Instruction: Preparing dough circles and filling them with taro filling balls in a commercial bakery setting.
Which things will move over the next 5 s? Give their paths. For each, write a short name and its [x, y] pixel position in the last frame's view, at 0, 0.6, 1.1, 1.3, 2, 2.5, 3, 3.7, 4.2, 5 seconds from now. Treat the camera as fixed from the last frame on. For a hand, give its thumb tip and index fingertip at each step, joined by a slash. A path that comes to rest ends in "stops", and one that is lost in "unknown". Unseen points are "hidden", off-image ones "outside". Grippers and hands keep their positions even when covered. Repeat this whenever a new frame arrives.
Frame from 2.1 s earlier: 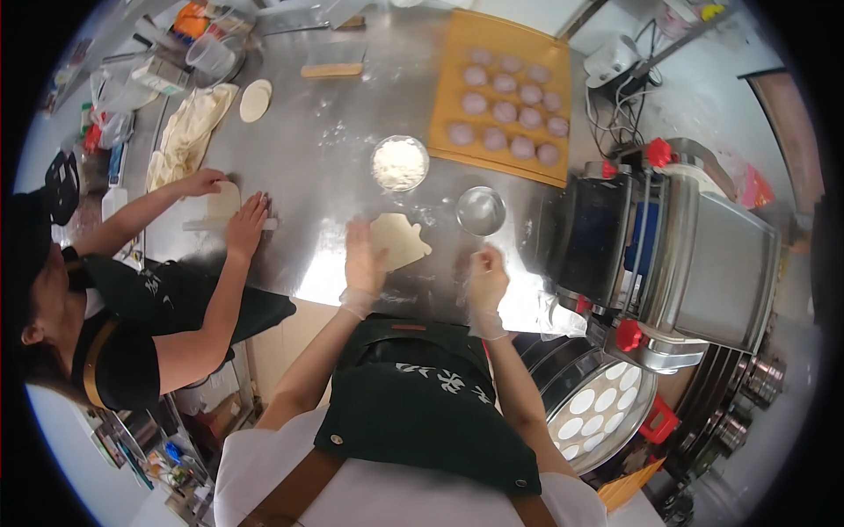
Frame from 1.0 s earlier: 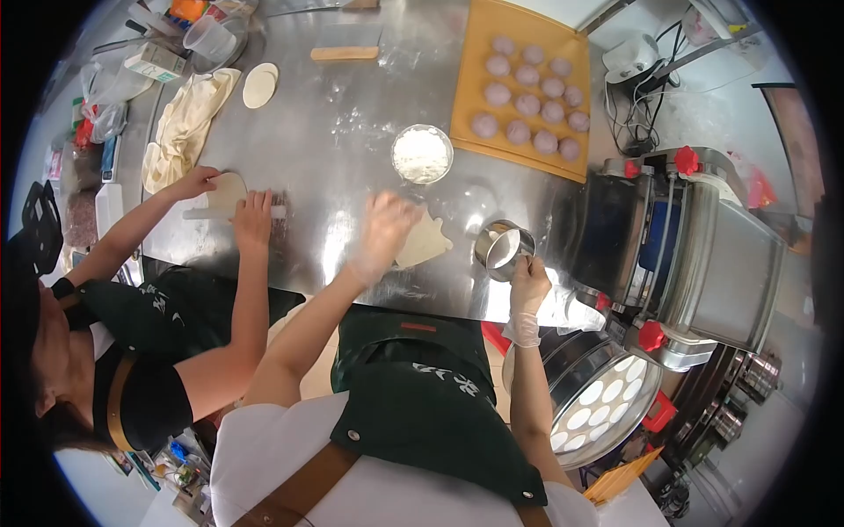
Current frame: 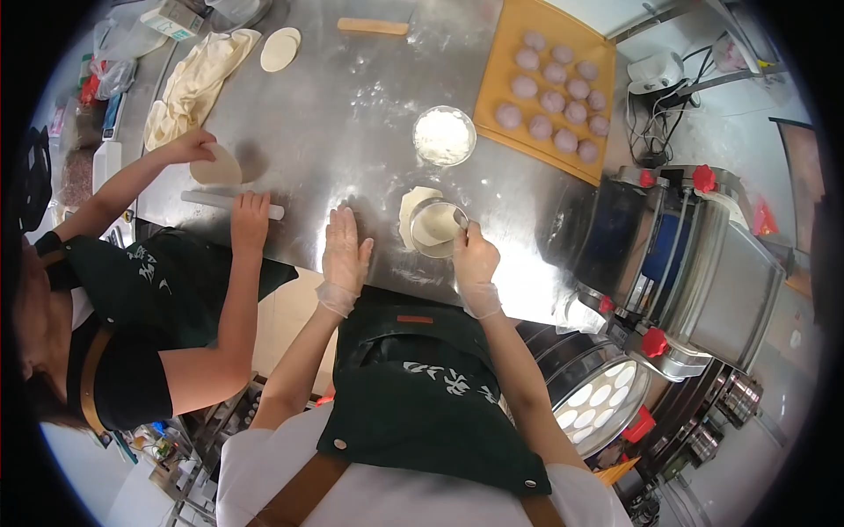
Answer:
metal ring cutter: [439, 228] [429, 224] [425, 227] [421, 217] [420, 219] [425, 219] [512, 205] stops
irregular dough sheet and trimmings: [425, 219] [425, 219] [425, 219] [425, 219] [425, 219] [425, 219] [433, 229] [413, 242] [432, 242] [453, 247]
small cut dough circle: hidden hidden hidden hidden hidden hidden [426, 214] [413, 218] [305, 93] [275, 58]
left hand: [374, 244]/[353, 211] [365, 253]/[349, 221] [457, 246]/[461, 214] [467, 245]/[468, 218] [417, 221]/[410, 191] [414, 221]/[419, 199] [418, 195]/[420, 187] [395, 227]/[401, 225] [294, 97]/[298, 93] [452, 262]/[454, 219]
right hand: [463, 230]/[467, 226] [451, 226]/[458, 223] [400, 233]/[412, 198] [396, 230]/[404, 195] [445, 223]/[448, 195] [454, 221]/[449, 195] [536, 218]/[547, 202] [429, 213]/[435, 209] [459, 249]/[464, 235] [468, 263]/[472, 255]

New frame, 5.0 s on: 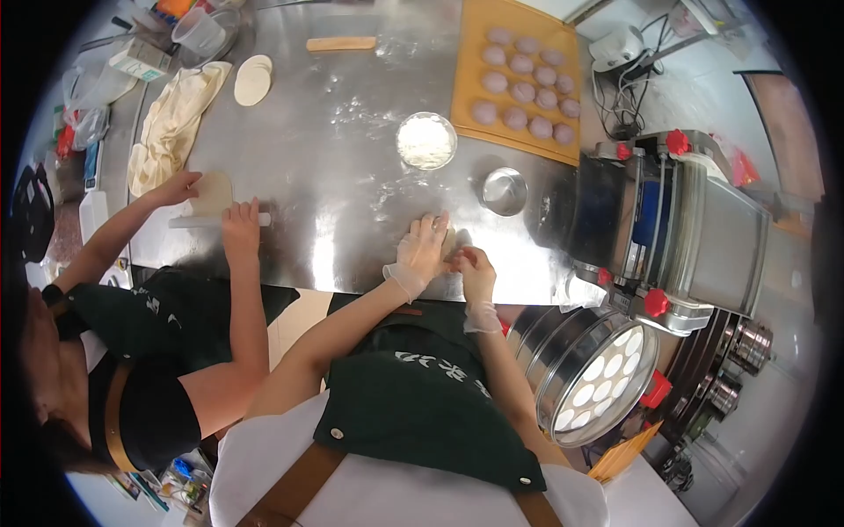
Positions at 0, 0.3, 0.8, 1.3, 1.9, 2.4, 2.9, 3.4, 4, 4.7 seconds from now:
irregular dough sheet and trimmings: [448, 245] [443, 234] [431, 244] [445, 237] [486, 281] [507, 293] [529, 307] [470, 286] [355, 350] [367, 407]
left hand: [450, 259]/[445, 218] [437, 242]/[446, 231] [425, 257]/[435, 226] [434, 220]/[442, 216] [479, 251]/[486, 229] [489, 263]/[499, 245] [511, 254]/[529, 237] [425, 244]/[456, 273] [336, 325]/[336, 312] [360, 405]/[362, 400]
right hand: [464, 258]/[468, 250] [576, 309]/[577, 302] [639, 288]/[633, 278] [641, 286]/[638, 274] [547, 289]/[553, 269] [490, 281]/[493, 268] [524, 285]/[523, 279] [558, 276]/[550, 267] [525, 276]/[515, 268] [402, 331]/[393, 323]

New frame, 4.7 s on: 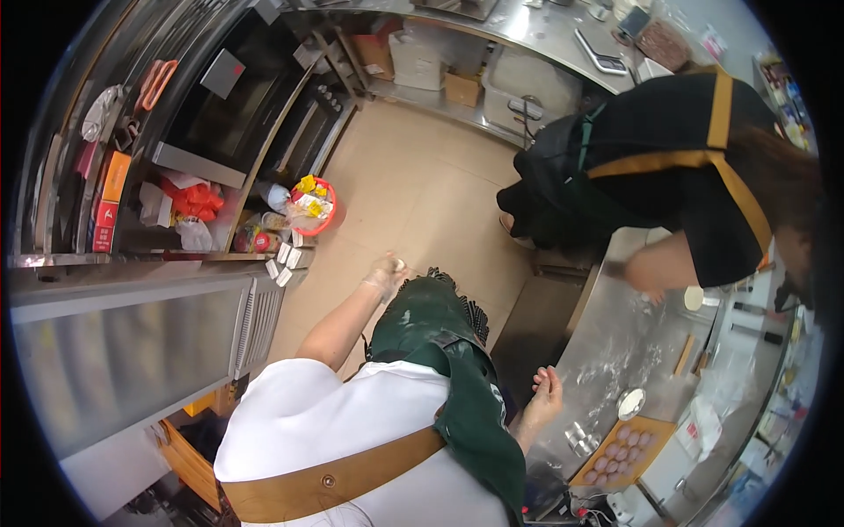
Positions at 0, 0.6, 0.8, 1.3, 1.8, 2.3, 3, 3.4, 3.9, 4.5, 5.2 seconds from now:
metal ring cutter: [580, 436] [580, 436] [580, 436] [580, 436] [580, 436] [580, 436] [580, 436] [580, 436] [580, 436] [565, 439] [659, 416]
irregular dough sheet and trimmings: [398, 265] [330, 259] [332, 264] [325, 216] hidden hidden hidden hidden hidden hidden hidden
small bowl of flour: [632, 403] [632, 403] [632, 403] [632, 403] [632, 403] [632, 403] [632, 403] [632, 403] [632, 403] [632, 403] [682, 357]
left hand: [391, 250]/[397, 254] [328, 254]/[326, 255] [329, 260]/[326, 259] [321, 211]/[321, 213] [311, 220]/[314, 228] [329, 252]/[331, 262] [364, 201]/[364, 201] [461, 229]/[462, 227] [522, 358]/[522, 358] [610, 385]/[607, 378] [666, 329]/[662, 334]
right hand: [548, 379]/[550, 370] [523, 341]/[523, 329] [523, 334]/[522, 323] [504, 345]/[504, 339] [472, 326]/[476, 322] [458, 315]/[463, 313] [240, 208]/[257, 144] [216, 269]/[230, 186] [584, 417]/[623, 383] [554, 452]/[544, 455] [651, 427]/[647, 424]

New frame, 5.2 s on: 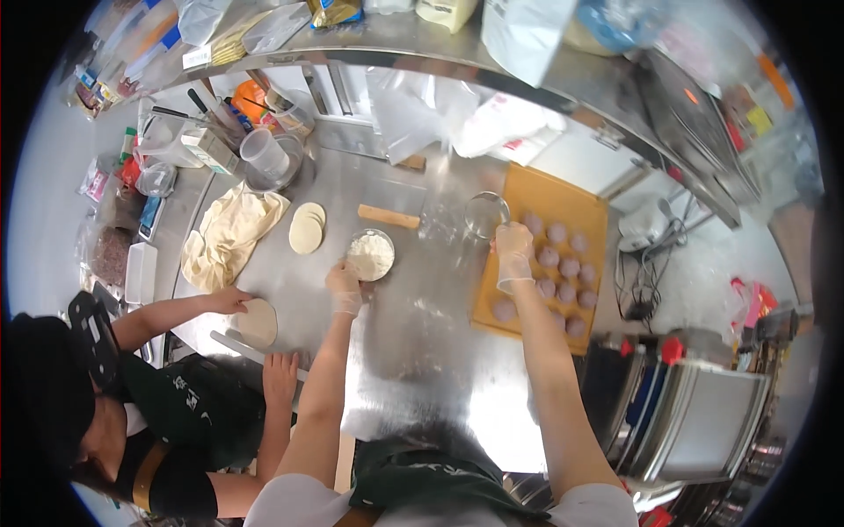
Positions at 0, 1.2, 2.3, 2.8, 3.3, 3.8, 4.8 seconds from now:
metal ring cutter: [485, 216] [473, 170] stops
small bowl of flour: [369, 256] [335, 163] stops
left hand: [351, 264]/[360, 264] [482, 429]/[493, 395] [444, 366]/[436, 331] [446, 435]/[466, 413] [394, 315]/[423, 307] [459, 389]/[464, 362] [445, 415]/[449, 385]
right hand: [502, 229]/[498, 236] [517, 420]/[518, 408] [535, 411]/[562, 405] [502, 405]/[511, 390] [456, 413]/[467, 393] [467, 367]/[449, 354] [497, 407]/[486, 397]

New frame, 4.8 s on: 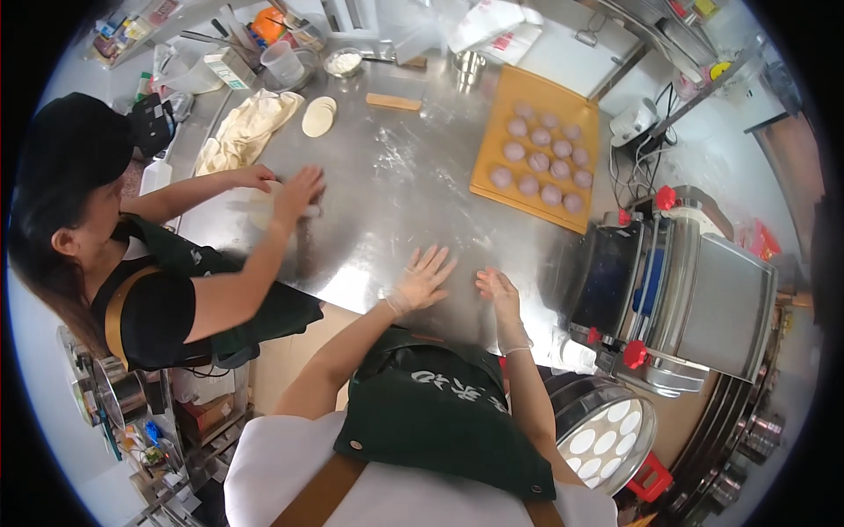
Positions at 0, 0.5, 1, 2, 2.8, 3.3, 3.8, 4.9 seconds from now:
round steamer tray with paper liners: [603, 441] [603, 441] [603, 441] [603, 441] [602, 468] [601, 459] [603, 457] [614, 431]
left hand: [445, 290]/[449, 255] [467, 284]/[483, 256] [429, 202]/[427, 172] [446, 274]/[459, 250] [448, 290]/[455, 258] [450, 296]/[452, 258] [452, 317]/[448, 302] [411, 279]/[407, 251]
right hand: [497, 273]/[486, 269] [514, 311]/[507, 307] [507, 354]/[503, 350] [476, 426]/[486, 426] [551, 449]/[559, 444] [547, 466]/[555, 461] [585, 443]/[590, 433] [506, 295]/[522, 273]

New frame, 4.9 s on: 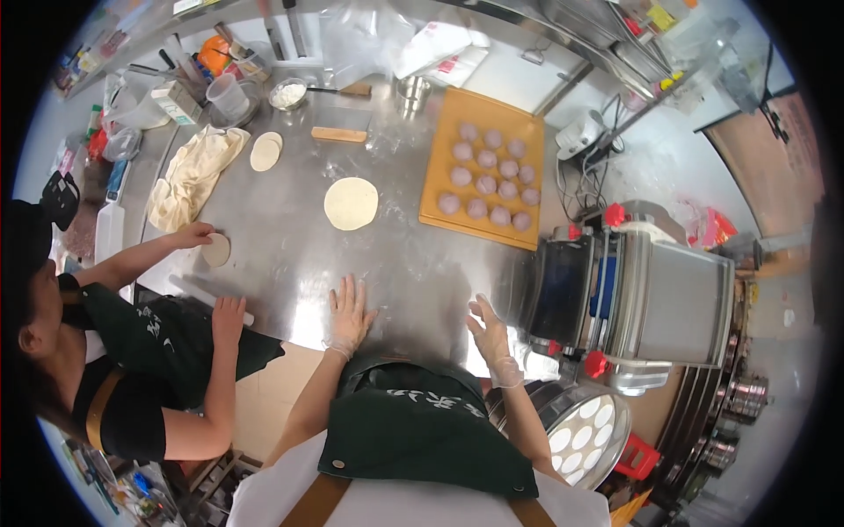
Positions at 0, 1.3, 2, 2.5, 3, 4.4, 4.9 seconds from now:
large round dough wrapper: [351, 204] [358, 205] [386, 246] [407, 286] [398, 273] [421, 265] [423, 280]
purple taro filling ball: [467, 132] [467, 132] [467, 132] [467, 132] [471, 132] [428, 265] [429, 272]
left hand: [373, 310]/[366, 284] [360, 278]/[360, 265] [373, 229]/[395, 215] [394, 266]/[417, 263] [382, 254]/[406, 247] [412, 245]/[440, 237] [430, 256]/[444, 238]
right hand: [467, 319]/[481, 297] [369, 197]/[373, 191] [404, 241]/[411, 221] [481, 190]/[494, 171] [465, 143]/[474, 130] [414, 315]/[445, 252] [405, 254]/[439, 201]

